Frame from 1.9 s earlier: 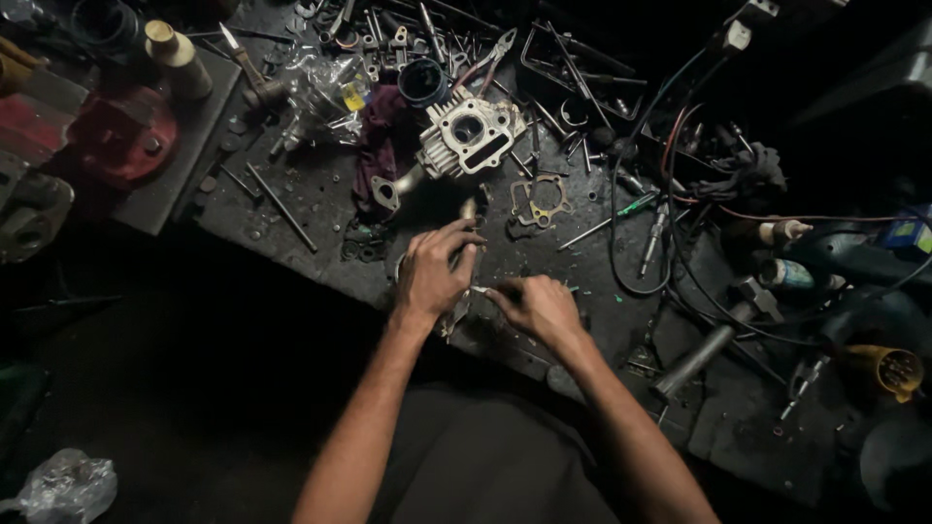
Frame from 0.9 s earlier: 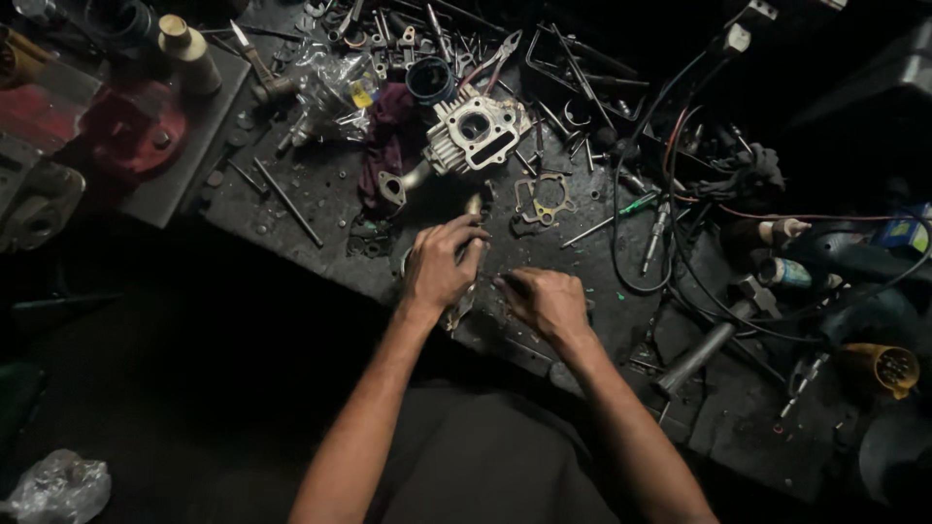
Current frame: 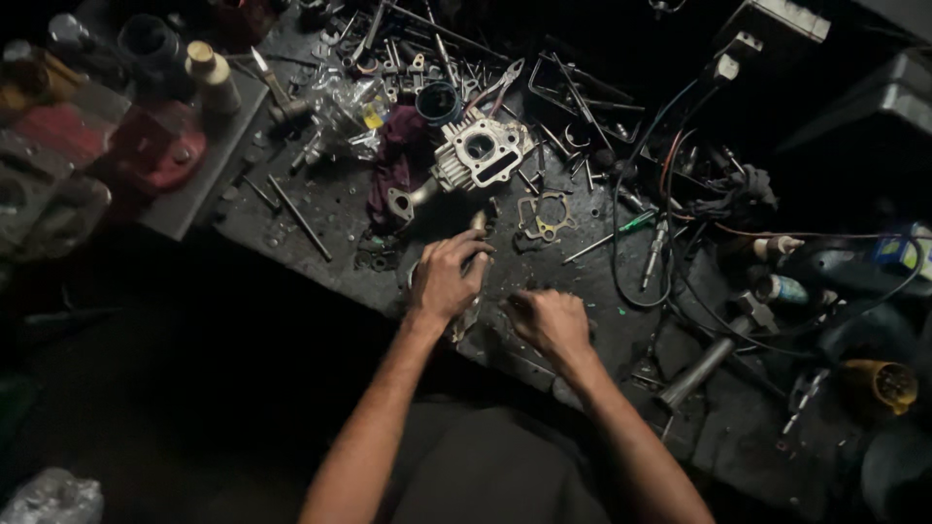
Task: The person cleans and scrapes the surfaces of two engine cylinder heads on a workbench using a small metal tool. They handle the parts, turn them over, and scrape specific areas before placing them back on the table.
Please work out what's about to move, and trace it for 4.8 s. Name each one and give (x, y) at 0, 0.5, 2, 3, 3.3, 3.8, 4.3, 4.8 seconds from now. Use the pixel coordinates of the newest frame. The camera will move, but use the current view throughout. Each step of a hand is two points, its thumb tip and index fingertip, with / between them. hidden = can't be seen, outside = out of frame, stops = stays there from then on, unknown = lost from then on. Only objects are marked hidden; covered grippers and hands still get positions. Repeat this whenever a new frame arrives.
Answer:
small metal scraper blade: (510, 301) (500, 299) (478, 308) (489, 300) (496, 300) (486, 313) (483, 302) (495, 302)
right hand: (503, 312)/(513, 303) (495, 307)/(506, 298) (482, 314)/(490, 309) (495, 311)/(504, 314) (493, 309)/(502, 308) (492, 317)/(495, 321) (488, 311)/(494, 307) (498, 305)/(511, 302)

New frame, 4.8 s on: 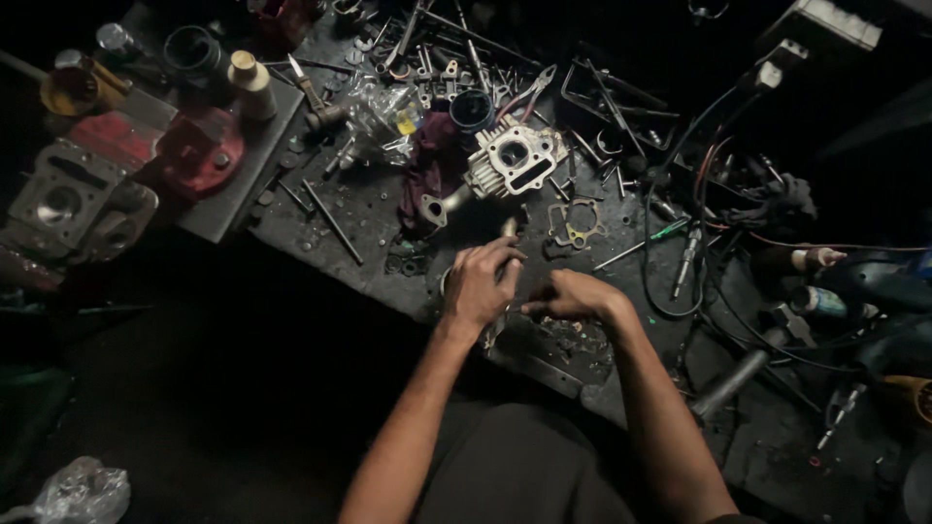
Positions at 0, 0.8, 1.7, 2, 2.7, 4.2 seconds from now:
small metal scraper blade: (523, 309) (518, 306) (546, 306) (521, 315) (513, 309) (527, 305)
right hand: (527, 312)/(539, 310) (530, 313)/(531, 302) (551, 323)/(542, 301) (525, 317)/(530, 307) stops

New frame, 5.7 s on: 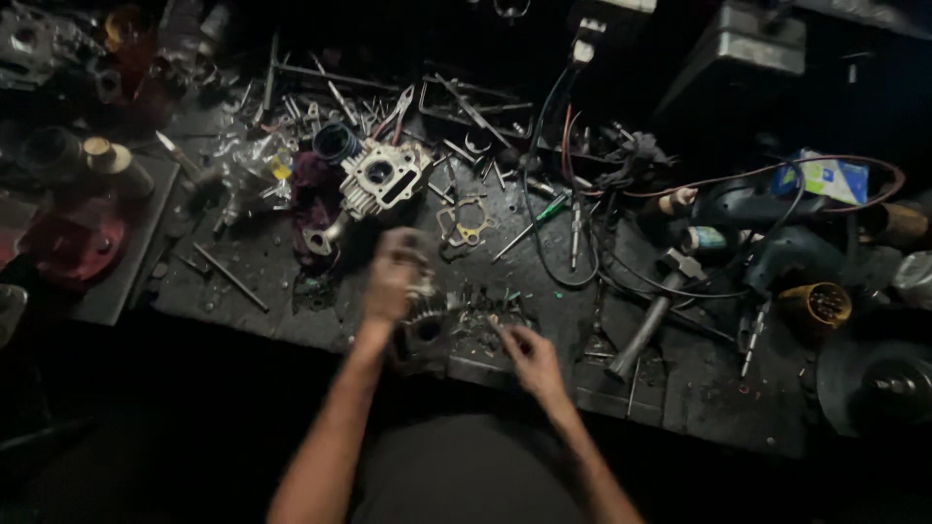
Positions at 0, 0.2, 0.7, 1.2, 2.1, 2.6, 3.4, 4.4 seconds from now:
grey cylinder head with intake pipe: (422, 323) (430, 315) (428, 296) (440, 305) (505, 180) (516, 170) stops
bright silver cylinder head with intake pipe: (380, 178) (380, 178) (380, 178) (380, 178) (380, 178) (384, 173) (402, 309) (407, 319)
small metal scraper blade: (497, 326) (490, 327) (466, 295) (476, 312) (507, 350) (510, 360) (435, 320) (451, 292)
left hand: (404, 252)/(413, 238) (336, 282)/(358, 268) (345, 315)/(349, 301) (390, 351)/(374, 321) (503, 220)/(465, 201) (385, 228)/(337, 189) (415, 360)/(351, 332) (419, 359)/(360, 329)
right hand: (502, 334)/(502, 329) (491, 325)/(495, 318) (471, 289)/(472, 276) (482, 326)/(482, 307) (513, 364)/(513, 352) (512, 362)/(511, 353) (442, 332)/(434, 319) (474, 307)/(456, 298)

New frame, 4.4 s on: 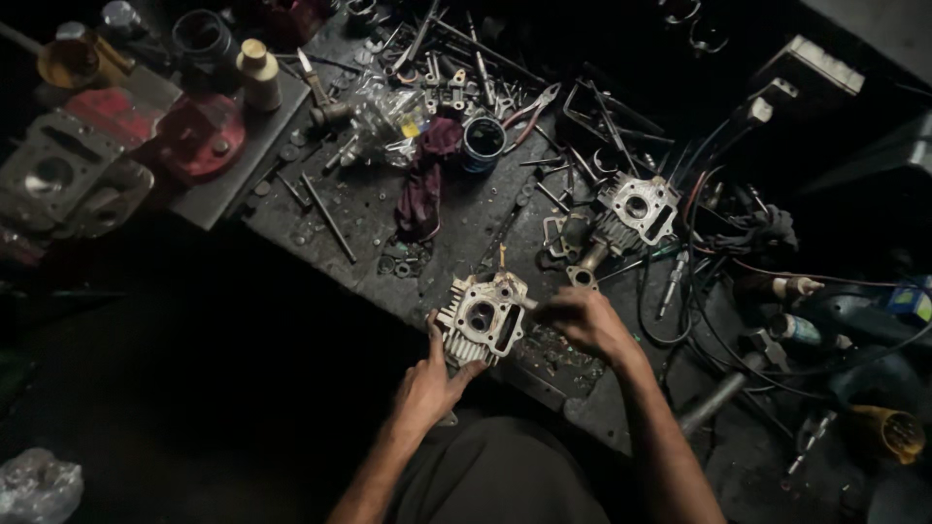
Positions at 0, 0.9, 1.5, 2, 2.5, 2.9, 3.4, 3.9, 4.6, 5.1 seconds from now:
bright silver cylinder head with intake pipe: (481, 319) (525, 310) stops
small metal scraper blade: (529, 306) (549, 338) (534, 340) (540, 326) (548, 312) (553, 302) (564, 297) (536, 341) (539, 333) (545, 341)
left hand: (480, 362)/(425, 311) (491, 309)/(459, 272) (523, 263)/(528, 245) (529, 265)/(533, 251) stops
right hand: (546, 328)/(532, 314) (562, 335)/(562, 321) (552, 341)/(549, 328) (549, 332)/(550, 317) (569, 331)/(554, 305) (557, 330)/(549, 295) (570, 318)/(570, 289) (551, 350)/(553, 339) (554, 332)/(558, 324) (556, 339)/(560, 330)

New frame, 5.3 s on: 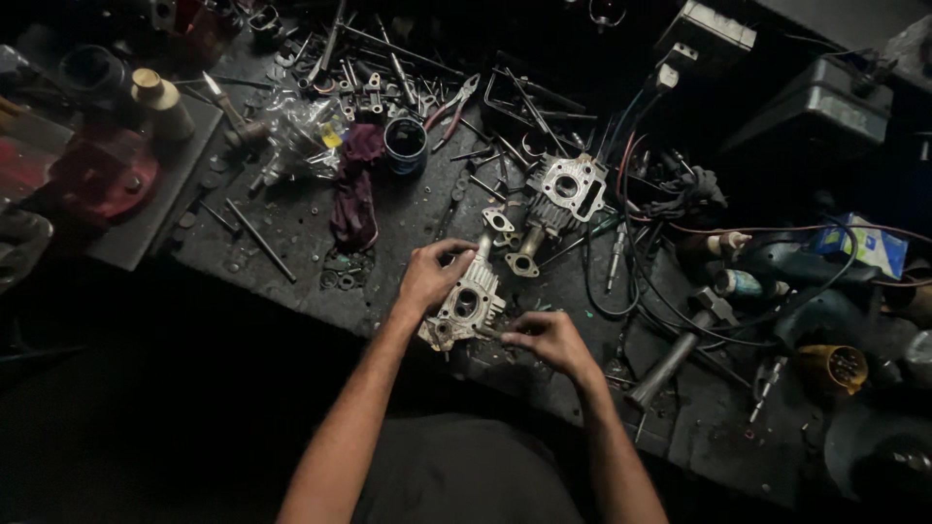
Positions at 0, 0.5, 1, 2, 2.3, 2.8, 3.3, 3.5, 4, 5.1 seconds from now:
bright silver cylinder head with intake pipe: (465, 303) (466, 303) (466, 304) (464, 307) (470, 302) (434, 314) stops
small metal scraper blade: (489, 333) (496, 319) (494, 323) (511, 272) (512, 304) (471, 318) (465, 318) (463, 313) (466, 325) (476, 312)
left hand: (473, 255)/(472, 246) (472, 254)/(471, 245) (472, 256)/(472, 245) (436, 274)/(423, 263) (439, 300)/(427, 287) (423, 277)/(413, 252) (427, 278)/(419, 274) stops
right hand: (510, 330)/(512, 322) (503, 328)/(508, 322) (498, 336)/(501, 330) (523, 292)/(524, 282) (524, 316)/(525, 310) (486, 330)/(487, 314) (475, 325)/(474, 310) (476, 325)/(472, 308) (473, 325)/(474, 311) (480, 331)/(477, 318)

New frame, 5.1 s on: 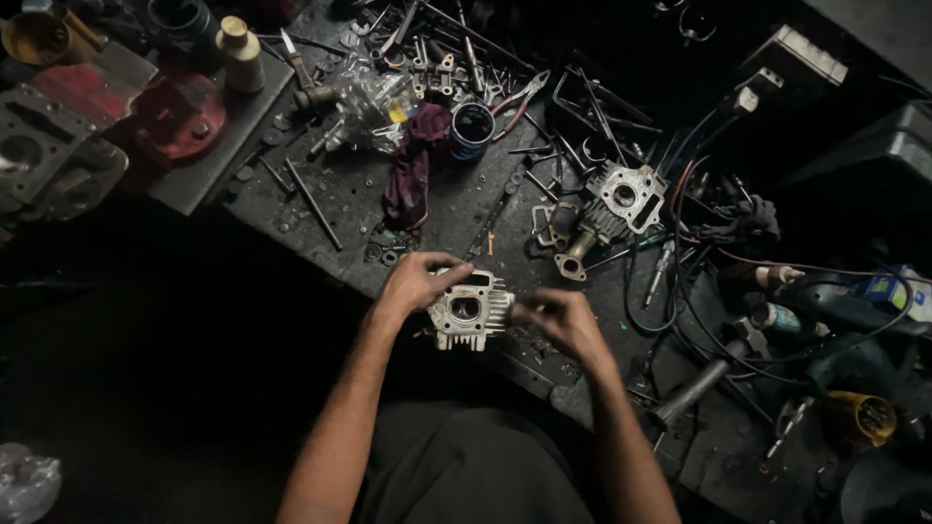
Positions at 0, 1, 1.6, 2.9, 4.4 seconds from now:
bright silver cylinder head with intake pipe: (466, 309) (485, 301) (485, 300) (463, 292) (448, 291)
small metal scraper blade: (511, 306) (491, 313) (493, 303) (523, 304) (475, 316)
left hand: (468, 270)/(457, 267) (456, 276)/(458, 260) (454, 277)/(459, 262) (459, 280)/(442, 270) (476, 264)/(476, 252)
right hand: (513, 325)/(510, 313) (500, 323)/(500, 310) (499, 313)/(499, 301) (533, 318)/(537, 305) (485, 328)/(489, 319)

